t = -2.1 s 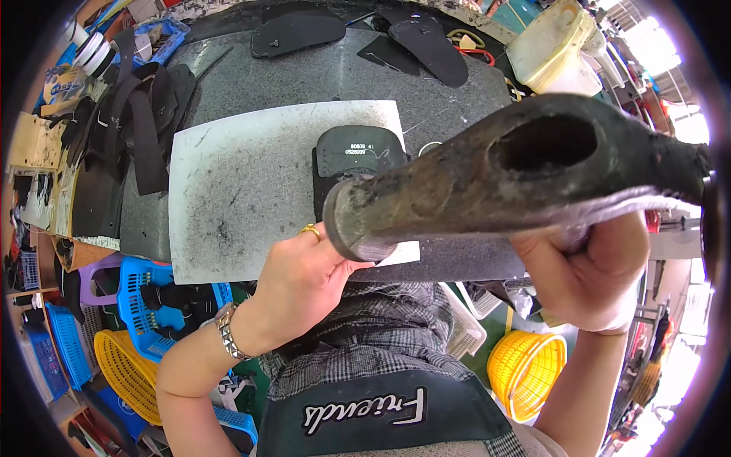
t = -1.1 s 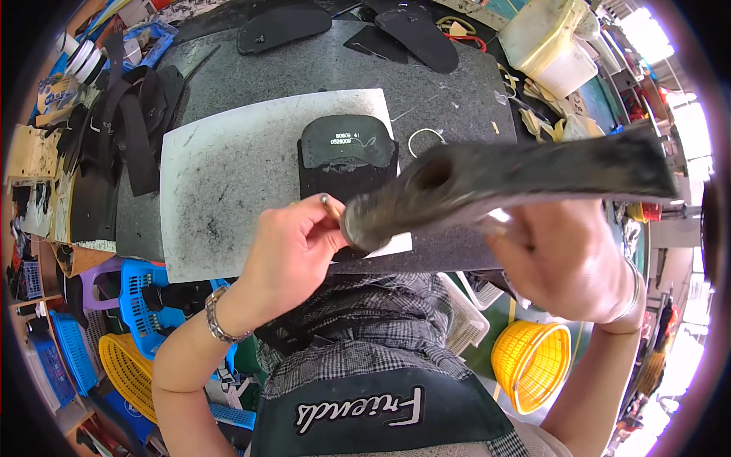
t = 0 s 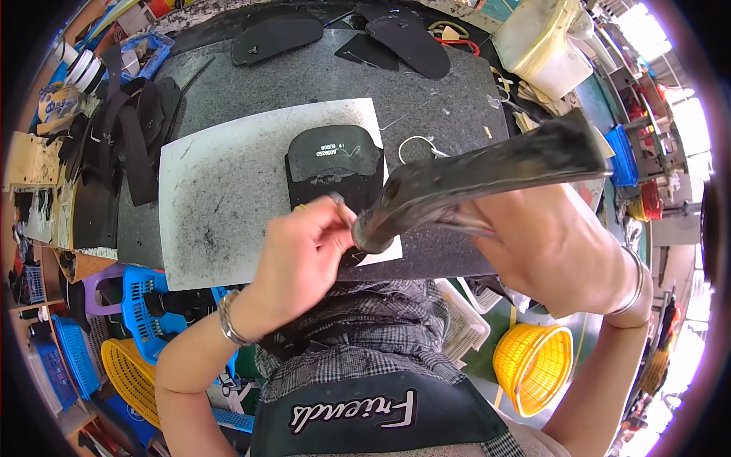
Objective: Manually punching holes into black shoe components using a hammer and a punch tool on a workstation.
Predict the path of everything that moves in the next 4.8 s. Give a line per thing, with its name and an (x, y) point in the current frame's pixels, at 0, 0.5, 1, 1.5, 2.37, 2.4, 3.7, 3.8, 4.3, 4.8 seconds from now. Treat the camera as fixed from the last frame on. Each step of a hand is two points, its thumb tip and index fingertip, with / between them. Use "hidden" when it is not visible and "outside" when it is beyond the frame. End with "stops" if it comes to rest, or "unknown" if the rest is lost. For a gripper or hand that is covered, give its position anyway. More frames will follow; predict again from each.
metal hammer: (463, 189) (476, 154) (480, 128) (457, 167) (450, 140) (455, 143) (447, 39) (442, 107) (444, 59) (443, 25)
thin metal punch: (340, 206) (331, 193) (321, 181) hidden hidden hidden (360, 173) (359, 171) (355, 164) (351, 156)
left hand: (354, 237)/(351, 226) (352, 230)/(350, 226) (352, 216)/(349, 206) (357, 216)/(358, 205) (363, 211)/(358, 201) (363, 207)/(358, 198) (364, 185)/(358, 177) (366, 182)/(361, 173) (360, 171)/(349, 164) (358, 170)/(353, 165)
right hand: (488, 228)/(468, 195) (488, 225)/(461, 189) (503, 198)/(476, 153) (492, 203)/(463, 179) (496, 194)/(475, 168) (497, 191)/(476, 164) (496, 125)/(480, 72) (493, 138)/(467, 89) (484, 139)/(459, 94) (496, 111)/(477, 66)

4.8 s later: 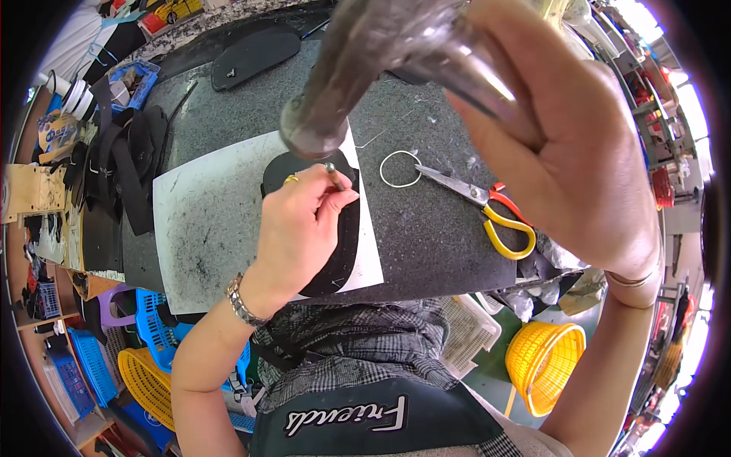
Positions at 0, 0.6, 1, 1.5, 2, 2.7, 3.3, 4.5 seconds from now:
metal hammer: (405, 34) (411, 99) (388, 134) (405, 139) (418, 139) (423, 130) (412, 136) (367, 233)
thin metal punch: (336, 177) (293, 143) (143, 161) (129, 179) hidden hidden (185, 102) (211, 264)
black shoe piece: (340, 234) (306, 220) (203, 125) (154, 145) (160, 149) stops
black shoe piece: (256, 58) (256, 58) (256, 58) (256, 58) (256, 58) (256, 58) (256, 58) (281, 211)
bunch of black straps: (118, 159) (118, 159) (118, 159) (118, 159) (123, 165) (41, 225) (95, 187) (95, 187)
left hand: (344, 191)/(338, 186) (300, 170)/(288, 133) (187, 159)/(171, 150) (140, 181)/(118, 170) (118, 183)/(103, 146) (46, 213)/(36, 229) (178, 115)/(175, 85) (208, 264)/(211, 256)
right hand: (475, 129)/(448, 78) (422, 139)/(432, 115) (394, 162)/(397, 138) (407, 159)/(409, 143) (415, 163)/(425, 154) (424, 157)/(435, 134) (404, 162)/(418, 154) (382, 244)/(378, 236)

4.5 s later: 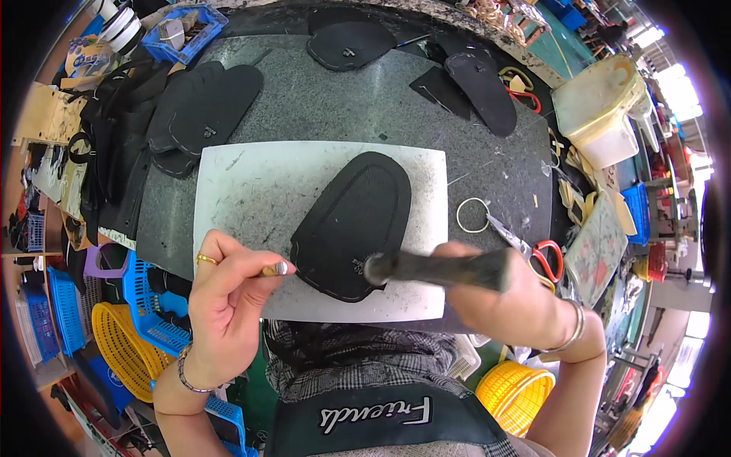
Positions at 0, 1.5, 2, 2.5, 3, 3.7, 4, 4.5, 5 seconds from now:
metal hammer: (440, 270) (489, 223) (543, 209) (553, 215) (518, 216) (555, 179) (519, 193) (521, 180) (496, 196)
thin metal punch: (274, 270) (378, 265) (362, 251) hidden hidden (370, 232) (364, 221) (370, 214) (376, 208)
left hand: (268, 268)/(278, 262) (370, 277)/(370, 272) (373, 265)/(370, 262) (379, 274)/(375, 270) (380, 267)/(374, 263) (379, 252)/(379, 244) (378, 240)/(375, 236) (382, 241)/(380, 237) (385, 231)/(385, 227)
right hand: (450, 282)/(451, 275) (471, 263)/(468, 235) (524, 246)/(527, 208) (522, 252)/(551, 188) (502, 266)/(499, 224) (528, 232)/(524, 179) (521, 247)/(513, 204) (522, 232)/(509, 197) (515, 236)/(510, 208)

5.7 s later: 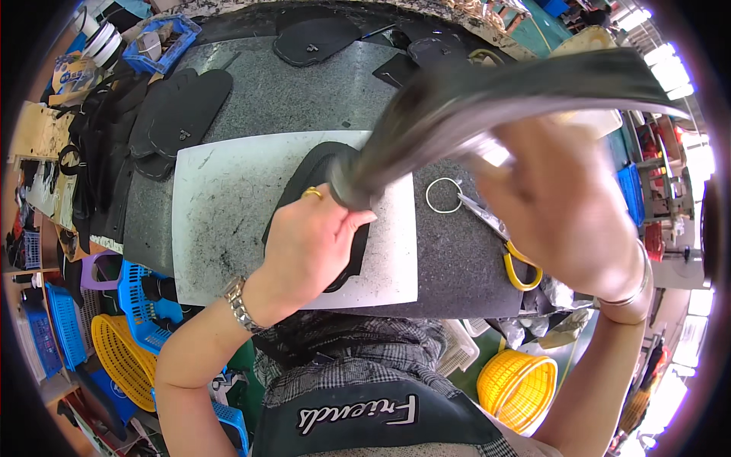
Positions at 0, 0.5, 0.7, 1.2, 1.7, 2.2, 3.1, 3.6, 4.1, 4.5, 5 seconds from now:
metal hammer: (468, 114) (460, 139) (469, 135) (399, 258) (400, 266) (399, 246) (432, 100) (411, 95) (406, 157) (447, 56) (388, 66)
thin metal punch: (352, 179) (358, 168) (294, 166) (235, 232) (251, 237) (291, 231) (304, 236) (293, 219) (283, 203) (288, 208) (292, 209)
black shoe piece: (320, 183) (320, 183) (320, 183) (332, 217) (347, 217) stops
left hand: (355, 209)/(354, 200) (364, 196)/(358, 189) (317, 176)/(316, 170) (255, 240)/(253, 232) (274, 249)/(272, 236) (292, 244)/(291, 238) (305, 244)/(298, 241) (308, 230)/(301, 223) (302, 217)/(294, 216) stops
right hand: (490, 166)/(474, 131) (485, 185)/(470, 151) (474, 191)/(474, 163) (416, 256)/(409, 243) (404, 270)/(405, 257) (417, 258)/(396, 239) (419, 195)/(385, 140) (431, 153)/(410, 80) (435, 211)/(398, 163) (446, 119)/(437, 47) (393, 137)/(380, 98)

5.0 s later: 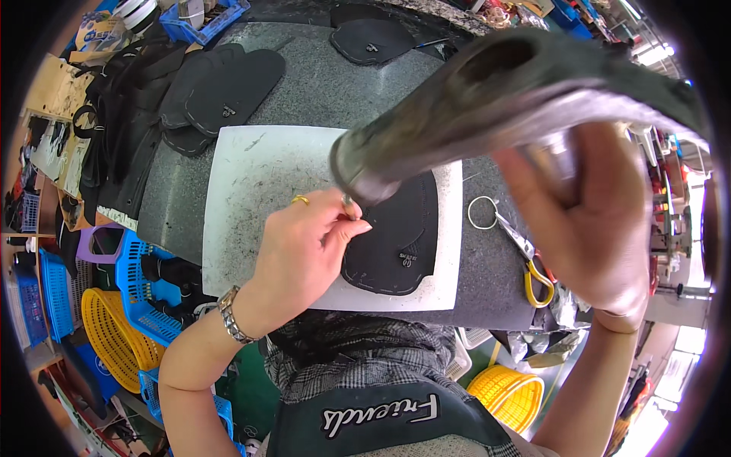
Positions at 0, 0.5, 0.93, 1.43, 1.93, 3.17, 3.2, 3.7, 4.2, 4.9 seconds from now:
metal hammer: (514, 103) (523, 148) (492, 175) (501, 194) (518, 211) (558, 217) (562, 212) (573, 201) (517, 232) (583, 198)
thin metal punch: (348, 207) (342, 194) (347, 193) (361, 235) (317, 215) (373, 244) (372, 244) (363, 234) (386, 231) (377, 219)
black shoe piece: (392, 223) (392, 223) (392, 223) (401, 224) (375, 218) (373, 210) stops
left hand: (358, 222)/(348, 217) (358, 208)/(350, 205) (360, 213)/(350, 206) (367, 267)/(342, 245) (329, 269)/(322, 243) (376, 258)/(378, 257) (376, 261)/(379, 259) (377, 250)/(373, 245) (387, 256)/(390, 252) (380, 253)/(380, 249)
right hand: (503, 166)/(500, 128) (516, 193)/(524, 171) (509, 218)/(497, 193) (498, 219)/(509, 195) (503, 232)/(507, 203) (533, 239)/(532, 199) (527, 240)/(525, 200) (540, 230)/(552, 172) (503, 252)/(489, 234) (545, 233)/(549, 180)

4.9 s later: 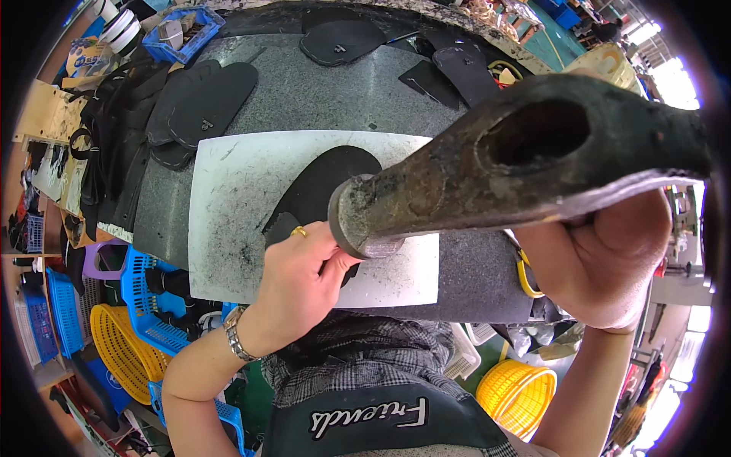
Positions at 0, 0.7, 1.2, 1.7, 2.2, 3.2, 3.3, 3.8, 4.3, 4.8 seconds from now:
metal hammer: (531, 160) (480, 166) (458, 183) (489, 114) (472, 153) (463, 127) (468, 119) (467, 74) (458, 98) (456, 85)
thin metal punch: (338, 217) (329, 207) (335, 201) (341, 194) (347, 188) (337, 167) (336, 165) (345, 162) (355, 158) (331, 144)
left hand: (346, 251)/(345, 247) (346, 234)/(347, 224) (353, 233)/(355, 225) (350, 219)/(353, 208) (358, 212)/(356, 203) (356, 198)/(358, 191) (354, 189)/(354, 182) (359, 193)/(352, 186) (366, 175)/(360, 165) (351, 157)/(348, 152)
right hand: (497, 207)/(481, 146) (467, 207)/(439, 181) (467, 213)/(437, 193) (483, 170)/(449, 139) (481, 185)/(452, 155) (463, 156)/(436, 120) (477, 142)/(453, 107) (464, 132)/(442, 87) (463, 132)/(440, 97) (466, 131)/(443, 94)

